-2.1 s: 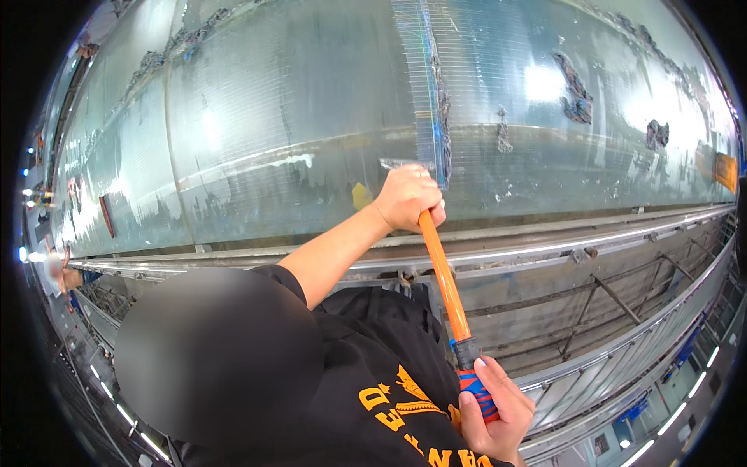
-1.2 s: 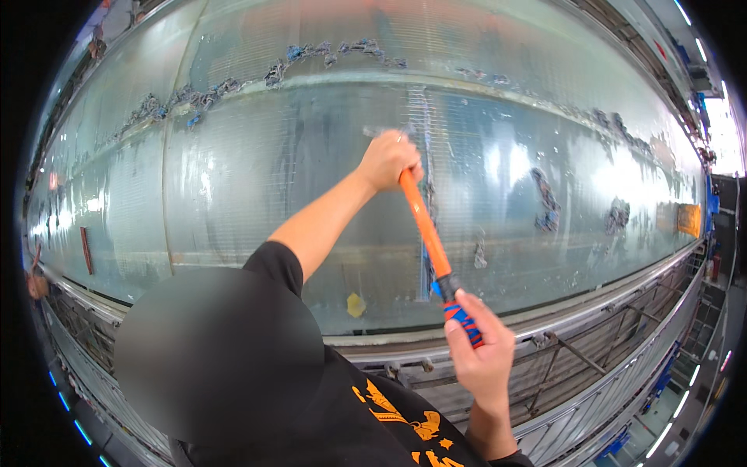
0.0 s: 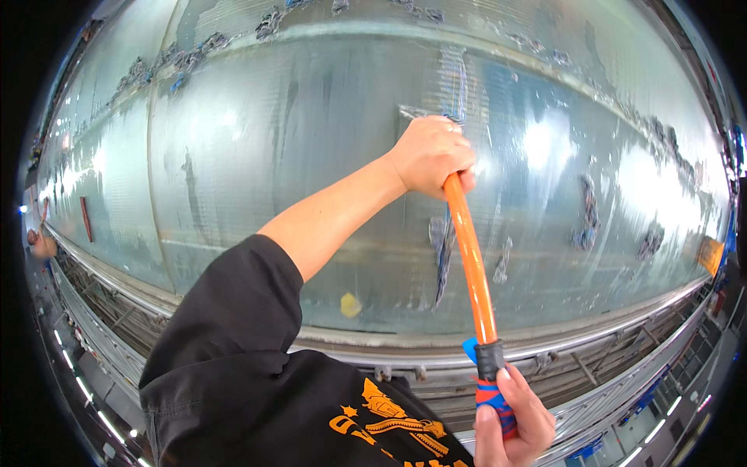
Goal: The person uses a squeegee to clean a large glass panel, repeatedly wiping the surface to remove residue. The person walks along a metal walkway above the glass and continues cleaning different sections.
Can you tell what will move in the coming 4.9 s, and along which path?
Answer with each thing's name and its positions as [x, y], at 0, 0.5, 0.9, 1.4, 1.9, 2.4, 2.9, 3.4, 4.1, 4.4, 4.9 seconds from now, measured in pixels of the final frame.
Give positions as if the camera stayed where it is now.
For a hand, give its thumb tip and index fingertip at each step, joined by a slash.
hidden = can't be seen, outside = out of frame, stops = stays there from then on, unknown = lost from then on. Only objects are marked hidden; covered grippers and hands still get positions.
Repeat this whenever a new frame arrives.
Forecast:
orange long-handled scraper with red and blue grip: [473, 264] [446, 280] [420, 413] [438, 422] [474, 368] [497, 357] [524, 320] [585, 192] [591, 206] [597, 197] [566, 274]
left hand: [462, 171]/[447, 173] [440, 167]/[424, 171] [422, 345]/[409, 349] [443, 352]/[429, 358] [474, 280]/[460, 287] [486, 265]/[475, 269] [512, 232]/[499, 233] [537, 132]/[523, 133] [548, 152]/[540, 154] [554, 148]/[544, 148] [535, 179]/[518, 183]
right hand: [488, 410]/[502, 375] [445, 395]/[469, 368] outside/[434, 460] outside [480, 451]/[489, 437] [507, 450]/[520, 431] [554, 424]/[567, 402] [634, 328]/[637, 307] [646, 330]/[649, 312] [650, 329]/[653, 312] [596, 393]/[607, 370]

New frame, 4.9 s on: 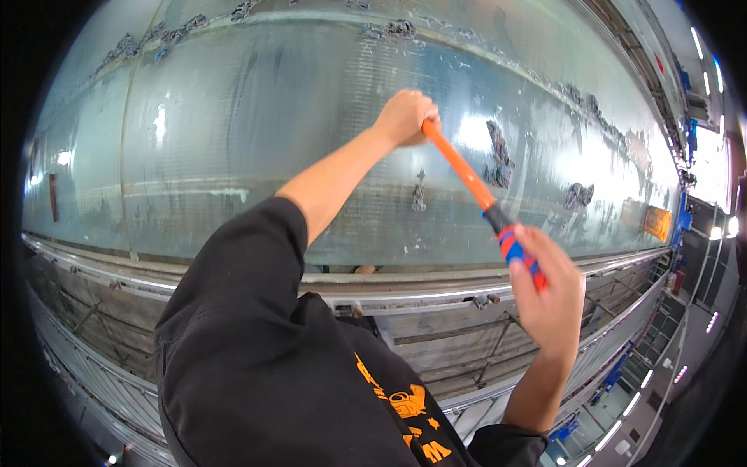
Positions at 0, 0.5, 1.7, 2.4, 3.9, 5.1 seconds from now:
orange long-handled scraper with red and blue grip: [466, 174] [466, 336] [502, 211] [499, 100] [475, 119] [465, 272]
left hand: [440, 120]/[425, 123] [450, 283]/[436, 282] [463, 155]/[455, 159] [451, 68]/[442, 75] [428, 87]/[416, 98] [447, 220]/[422, 220]
right hand: [521, 265]/[524, 239] [493, 394]/[494, 388] [570, 264]/[566, 253] [566, 143]/[562, 135] [562, 157]/[554, 148] [522, 356]/[529, 337]

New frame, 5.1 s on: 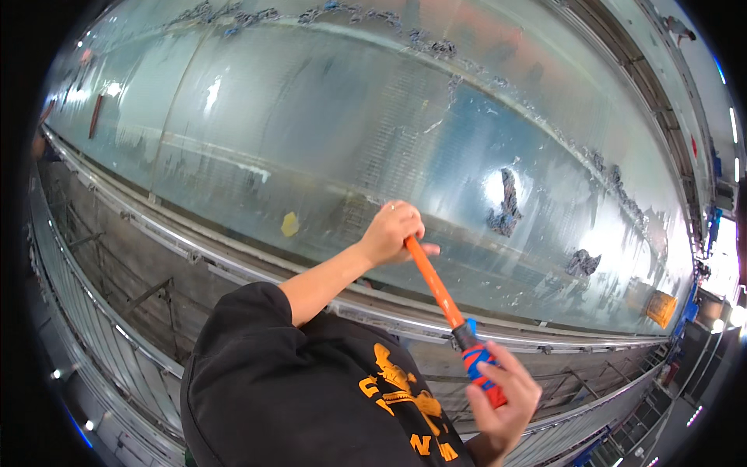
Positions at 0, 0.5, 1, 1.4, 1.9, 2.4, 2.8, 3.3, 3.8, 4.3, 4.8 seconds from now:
orange long-handled scraper with red and blue grip: [438, 291] [440, 232] [459, 289] [487, 228] [491, 216] [417, 315] [379, 294] [393, 299] [457, 151] [444, 188] [413, 276]
left hand: [436, 243]/[413, 237] [434, 172]/[416, 180] [452, 258]/[432, 249] [470, 180]/[455, 183] [472, 177]/[464, 176] [406, 263]/[391, 265] [362, 240]/[351, 244] [388, 239]/[372, 243] [439, 113]/[429, 112] [441, 142]/[435, 141] [411, 221]/[402, 220]
right hand: [473, 384]/[483, 366] [466, 315]/[466, 286] [497, 374]/[497, 357] [526, 305]/[523, 288] [536, 288]/[534, 274] [452, 389]/[454, 366] [415, 369]/[415, 347] [423, 379]/[425, 354] [486, 228]/[486, 204] [456, 262]/[456, 243] [422, 350]/[443, 323]

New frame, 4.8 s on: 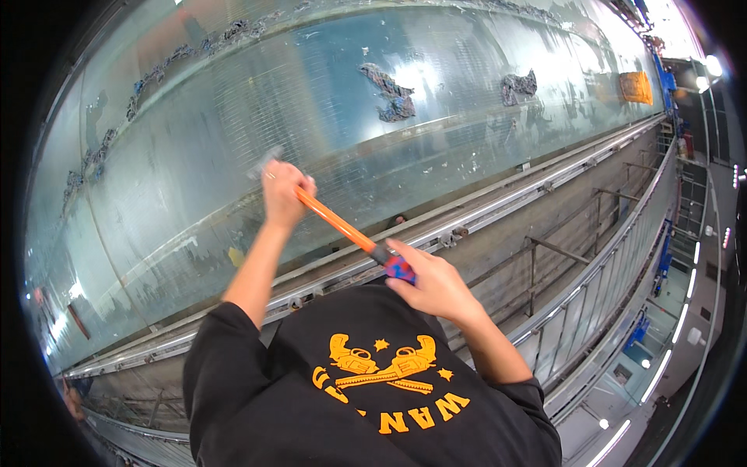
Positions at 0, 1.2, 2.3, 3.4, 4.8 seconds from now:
orange long-handled scraper with red and blue grip: [338, 223] [489, 127] [212, 271] [299, 230] [238, 231]
left hand: [309, 180]/[300, 186] [417, 362]/[423, 363] [373, 352]/[380, 349] [268, 209]/[274, 227] [226, 222]/[232, 235]
right hand: [393, 282]/[393, 244] [526, 157]/[518, 145] [247, 251]/[230, 238] [375, 241]/[338, 241] [272, 237]/[254, 240]

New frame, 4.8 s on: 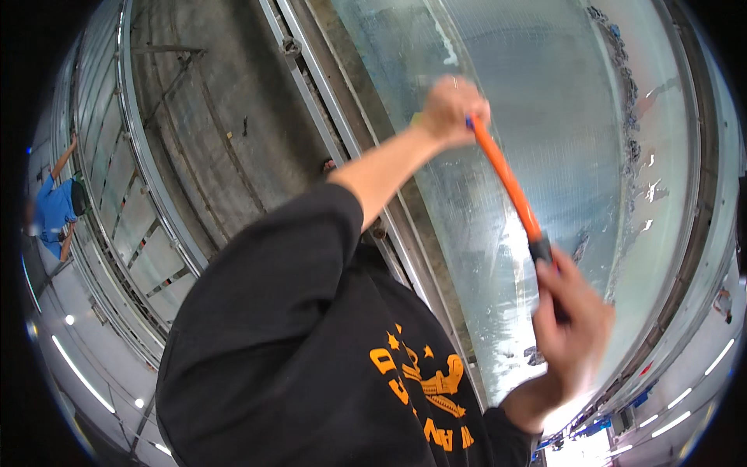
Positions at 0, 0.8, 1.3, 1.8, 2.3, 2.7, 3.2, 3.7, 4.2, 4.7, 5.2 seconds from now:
orange long-handled scraper with red and blue grip: [512, 189] [489, 130] [515, 334] [502, 162] outside [456, 171] [470, 356] [500, 229] outside [479, 306] [531, 254]
left hand: [485, 129]/[471, 136] [460, 65]/[440, 74] [496, 289]/[500, 282] [478, 103]/[460, 103] outside [436, 128]/[436, 111] [466, 314]/[472, 308] [466, 179]/[468, 168] outside [465, 250]/[475, 244] [502, 195]/[515, 191]
right hand: [548, 300]/[547, 275] [540, 235]/[542, 206] [527, 404]/[537, 397] [559, 262]/[567, 254] outside [515, 293]/[518, 284] [480, 425]/[476, 421] [565, 313]/[557, 324] [472, 20]/[474, 40] [509, 404]/[499, 403] [568, 335]/[557, 344]

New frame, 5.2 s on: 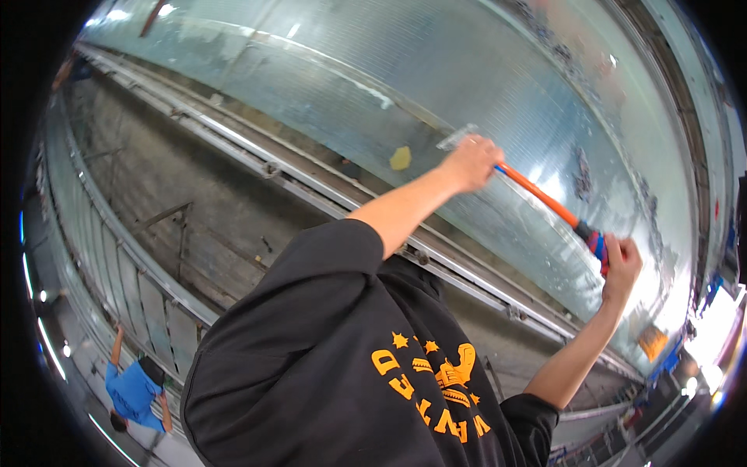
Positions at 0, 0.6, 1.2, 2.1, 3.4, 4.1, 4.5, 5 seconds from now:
orange long-handled scraper with red and blue grip: [540, 196] [488, 182] [294, 114] [311, 122] [312, 149] [237, 80] [135, 28] [105, 48]
left hand: [490, 169]/[497, 159] [449, 165]/[448, 153] [294, 96]/[285, 97] [335, 81]/[322, 81] [289, 126]/[292, 101] [243, 269]/[248, 274] [157, 192]/[163, 196] [163, 191]/[169, 200]
right hand: [610, 234]/[608, 248] [580, 221]/[580, 235] [313, 159]/[327, 135] [289, 202]/[317, 183] [339, 239]/[357, 203] [251, 110]/[269, 87] [139, 63]/[149, 57] [103, 88]/[107, 86]

